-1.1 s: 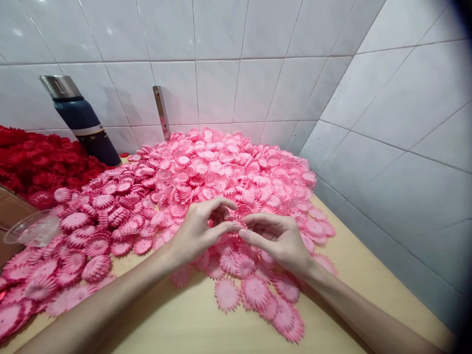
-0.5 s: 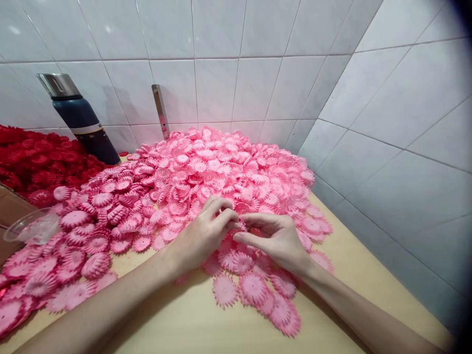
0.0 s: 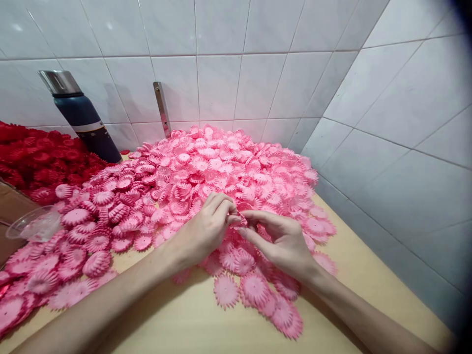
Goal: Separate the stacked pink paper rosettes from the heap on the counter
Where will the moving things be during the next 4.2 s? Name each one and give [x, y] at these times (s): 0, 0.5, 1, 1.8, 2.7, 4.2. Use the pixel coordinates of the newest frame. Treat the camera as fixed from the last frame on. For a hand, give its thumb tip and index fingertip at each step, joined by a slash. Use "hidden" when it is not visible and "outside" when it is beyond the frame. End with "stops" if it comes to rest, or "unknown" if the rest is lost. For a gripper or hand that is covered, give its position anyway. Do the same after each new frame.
stack of pink paper rosettes: [239, 218] [239, 217] [240, 218] [242, 214] [251, 215] [239, 219]
left hand: [236, 217]/[235, 220] [237, 220]/[236, 222] [229, 218]/[227, 220] [224, 209]/[223, 212] [237, 212]/[235, 226] [239, 221]/[238, 230]
right hand: [242, 232]/[237, 215] [241, 230]/[236, 215] [245, 230]/[243, 215] [249, 219]/[244, 213] [264, 201]/[260, 199] [240, 234]/[241, 218]

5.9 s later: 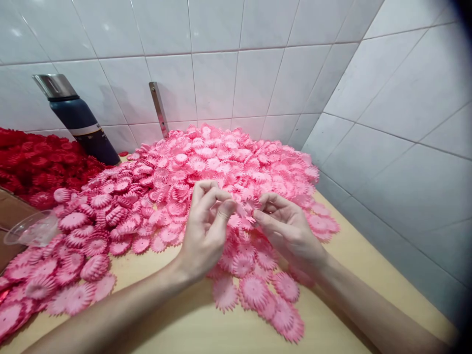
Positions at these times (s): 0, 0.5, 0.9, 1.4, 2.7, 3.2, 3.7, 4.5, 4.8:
stack of pink paper rosettes: [248, 210] [256, 197] [238, 216] [237, 216] [237, 218] [239, 217] [248, 209] [252, 206] [245, 213]
pink paper rosette: [238, 208] [203, 166] hidden hidden hidden hidden hidden hidden hidden
pink paper rosette: hidden hidden hidden hidden hidden hidden hidden [216, 185] [198, 170]
left hand: [234, 199]/[235, 212] [208, 173]/[204, 170] [246, 222]/[242, 215] [242, 222]/[241, 223] [238, 220]/[233, 220] [229, 217]/[236, 222] [234, 209]/[245, 213] [207, 178]/[218, 191] [198, 167]/[199, 170]
right hand: [254, 213]/[259, 206] [262, 203]/[267, 196] [245, 221]/[245, 215] [244, 221]/[243, 217] [243, 223]/[243, 216] [242, 224]/[245, 215] [252, 214]/[258, 210] [259, 210]/[264, 210] [251, 214]/[250, 212]

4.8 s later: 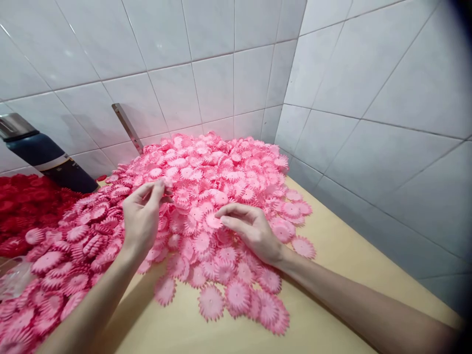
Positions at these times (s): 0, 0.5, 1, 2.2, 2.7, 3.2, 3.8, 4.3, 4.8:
stack of pink paper rosettes: [215, 219] [216, 218] [220, 218] [216, 219] [223, 215] [231, 206] [221, 216] [226, 209] [214, 221]
left hand: [164, 184]/[167, 187] [202, 208]/[204, 203] [221, 225]/[219, 221] [207, 218]/[212, 226] [212, 225]/[223, 229] [225, 252]/[240, 272] [216, 232]/[222, 235] [216, 260]/[226, 264] [199, 209]/[195, 195]
right hand: [220, 219]/[220, 217] [216, 224]/[216, 208] [221, 219]/[228, 215] [217, 223]/[224, 210] [224, 211]/[229, 201] [230, 202]/[237, 196] [218, 219]/[227, 208] [229, 204]/[234, 198] [216, 225]/[218, 209]

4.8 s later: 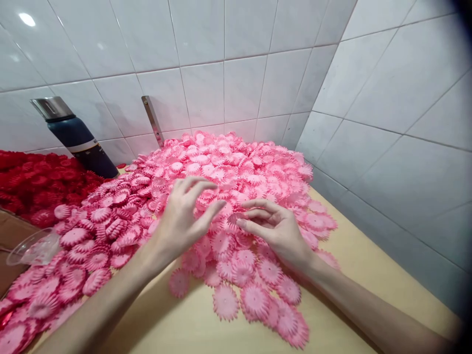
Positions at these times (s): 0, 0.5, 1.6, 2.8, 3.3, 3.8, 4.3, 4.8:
stack of pink paper rosettes: [236, 219] [236, 223] [239, 223] [236, 229] [238, 220] [243, 215] [250, 213] [241, 212]
left hand: [224, 205]/[221, 190] [237, 231]/[243, 222] [249, 236]/[244, 230] [241, 235]/[236, 247] [239, 225]/[240, 234] [231, 216]/[241, 221] [251, 254]/[254, 268] [203, 189]/[203, 186]
right hand: [239, 223]/[241, 208] [239, 233]/[237, 212] [240, 223]/[242, 215] [234, 235]/[236, 223] [241, 221]/[243, 216] [250, 209]/[255, 205] [252, 206]/[259, 206] [245, 215]/[246, 211]

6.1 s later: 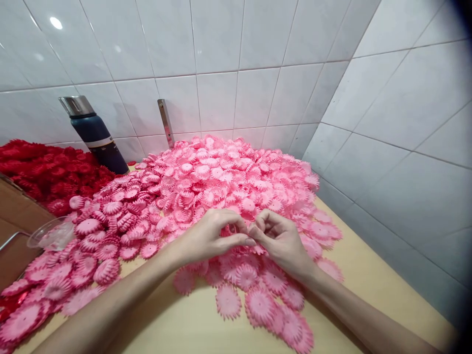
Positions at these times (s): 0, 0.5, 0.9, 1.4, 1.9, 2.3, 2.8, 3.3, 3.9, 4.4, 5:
stack of pink paper rosettes: [249, 229] [246, 230] [240, 224] [241, 220] [243, 222] [248, 225] [245, 235] [244, 230] [250, 224] [253, 220] [248, 237]
left hand: [255, 241]/[248, 242] [248, 234]/[238, 232] [232, 222]/[236, 227] [227, 220]/[236, 221] [241, 224]/[242, 224] [251, 233]/[245, 232] [251, 249]/[242, 253] [242, 236]/[236, 249] [240, 226]/[249, 233] [250, 218]/[251, 227] [235, 214]/[234, 220]
right hand: [247, 227]/[263, 235] [250, 224]/[239, 227] [241, 230]/[241, 220] [243, 229]/[242, 216] [243, 230]/[247, 220] [246, 227]/[255, 220] [242, 236]/[253, 236] [243, 232]/[248, 225] [252, 222]/[259, 218] [258, 218]/[266, 212] [248, 227]/[251, 228]

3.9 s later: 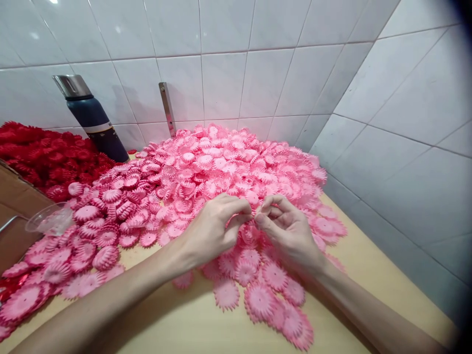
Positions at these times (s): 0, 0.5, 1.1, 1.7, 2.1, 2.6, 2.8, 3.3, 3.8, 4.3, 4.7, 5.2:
stack of pink paper rosettes: [253, 216] [256, 213] [250, 230] [250, 218] [247, 216] [250, 212] [254, 208] [271, 197] [254, 213] [250, 220] [252, 224] [248, 231]
left hand: [242, 218]/[251, 226] [253, 211]/[254, 220] [238, 205]/[236, 212] [240, 220]/[252, 225] [242, 222]/[246, 225] [241, 213]/[246, 217] [245, 215]/[252, 216] [261, 253]/[272, 261] [214, 178]/[212, 172] [234, 194]/[234, 186] [258, 245]/[253, 239] [258, 245]/[245, 245]
right hand: [255, 215]/[262, 211] [262, 211]/[270, 205] [250, 220]/[253, 221] [253, 214]/[252, 224] [249, 218]/[248, 222] [253, 211]/[251, 217] [259, 208]/[255, 213] [276, 195]/[272, 199] [256, 213]/[260, 207] [246, 223]/[249, 213] [249, 224]/[262, 222] [249, 226]/[260, 236]

